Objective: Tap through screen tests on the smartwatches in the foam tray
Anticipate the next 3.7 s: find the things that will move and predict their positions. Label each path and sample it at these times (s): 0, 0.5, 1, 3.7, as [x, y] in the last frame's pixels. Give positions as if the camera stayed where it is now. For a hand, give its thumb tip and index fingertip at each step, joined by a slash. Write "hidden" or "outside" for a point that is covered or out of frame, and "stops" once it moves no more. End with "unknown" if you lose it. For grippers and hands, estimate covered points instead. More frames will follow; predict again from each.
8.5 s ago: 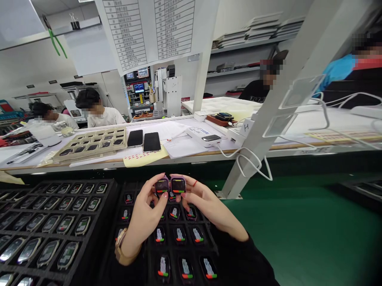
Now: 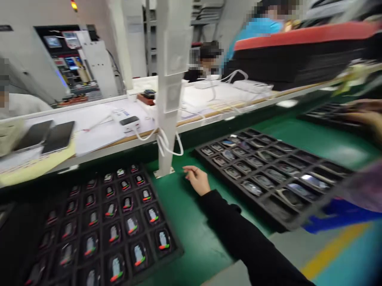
right hand: [183, 166]/[182, 167] [168, 177]/[169, 180] [158, 180]/[159, 179] unknown

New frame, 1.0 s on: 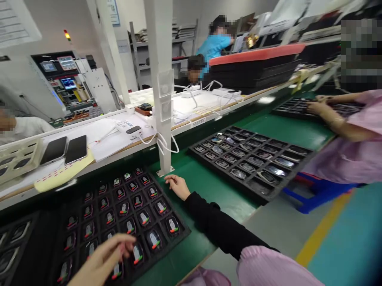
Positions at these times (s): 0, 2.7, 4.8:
purple smartwatch: [117, 182] [116, 180] [117, 199]
left hand: [124, 243]/[133, 241] [122, 184]/[121, 180] unknown

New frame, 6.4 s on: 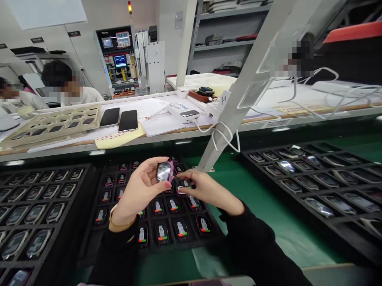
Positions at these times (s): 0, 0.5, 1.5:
purple smartwatch: [165, 172] [158, 166] [159, 163]
purple smartwatch: [186, 184] [180, 180] [175, 158]
left hand: [174, 182]/[168, 159] [169, 174]/[161, 156] [155, 164]/[159, 152]
right hand: [178, 190]/[175, 178] [174, 186]/[179, 176] [170, 158]/[164, 151]

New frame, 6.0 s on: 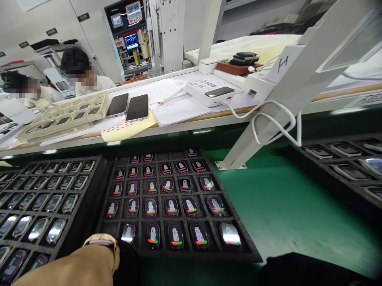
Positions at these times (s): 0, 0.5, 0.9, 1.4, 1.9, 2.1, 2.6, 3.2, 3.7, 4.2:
purple smartwatch: hidden hidden hidden [173, 166] [173, 164] [167, 161] [164, 159] [163, 158] [163, 159] [156, 156]
purple smartwatch: hidden hidden hidden [197, 156] [195, 155] [192, 156] [188, 158] [186, 157] [186, 157] [189, 155]

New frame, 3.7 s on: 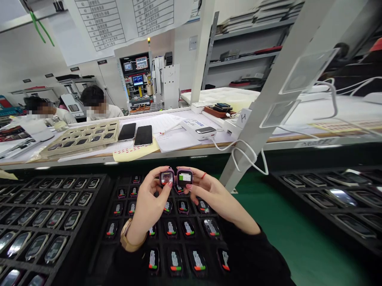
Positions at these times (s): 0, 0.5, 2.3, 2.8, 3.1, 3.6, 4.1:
purple smartwatch: [167, 178] [162, 175] [151, 177] [149, 177] [156, 176] [162, 179] [167, 185]
purple smartwatch: [184, 178] [187, 177] [176, 177] hidden hidden hidden hidden
left hand: [172, 183]/[168, 169] [167, 180]/[163, 166] [156, 184]/[152, 165] [147, 177]/[150, 166] [154, 179]/[156, 164] [166, 191]/[160, 164] [171, 198]/[166, 170]
right hand: [184, 184]/[176, 168] [185, 179]/[178, 167] [172, 178]/[173, 173] [171, 170]/[172, 167] [176, 183]/[173, 176] [169, 192]/[162, 190] [177, 183]/[174, 188]

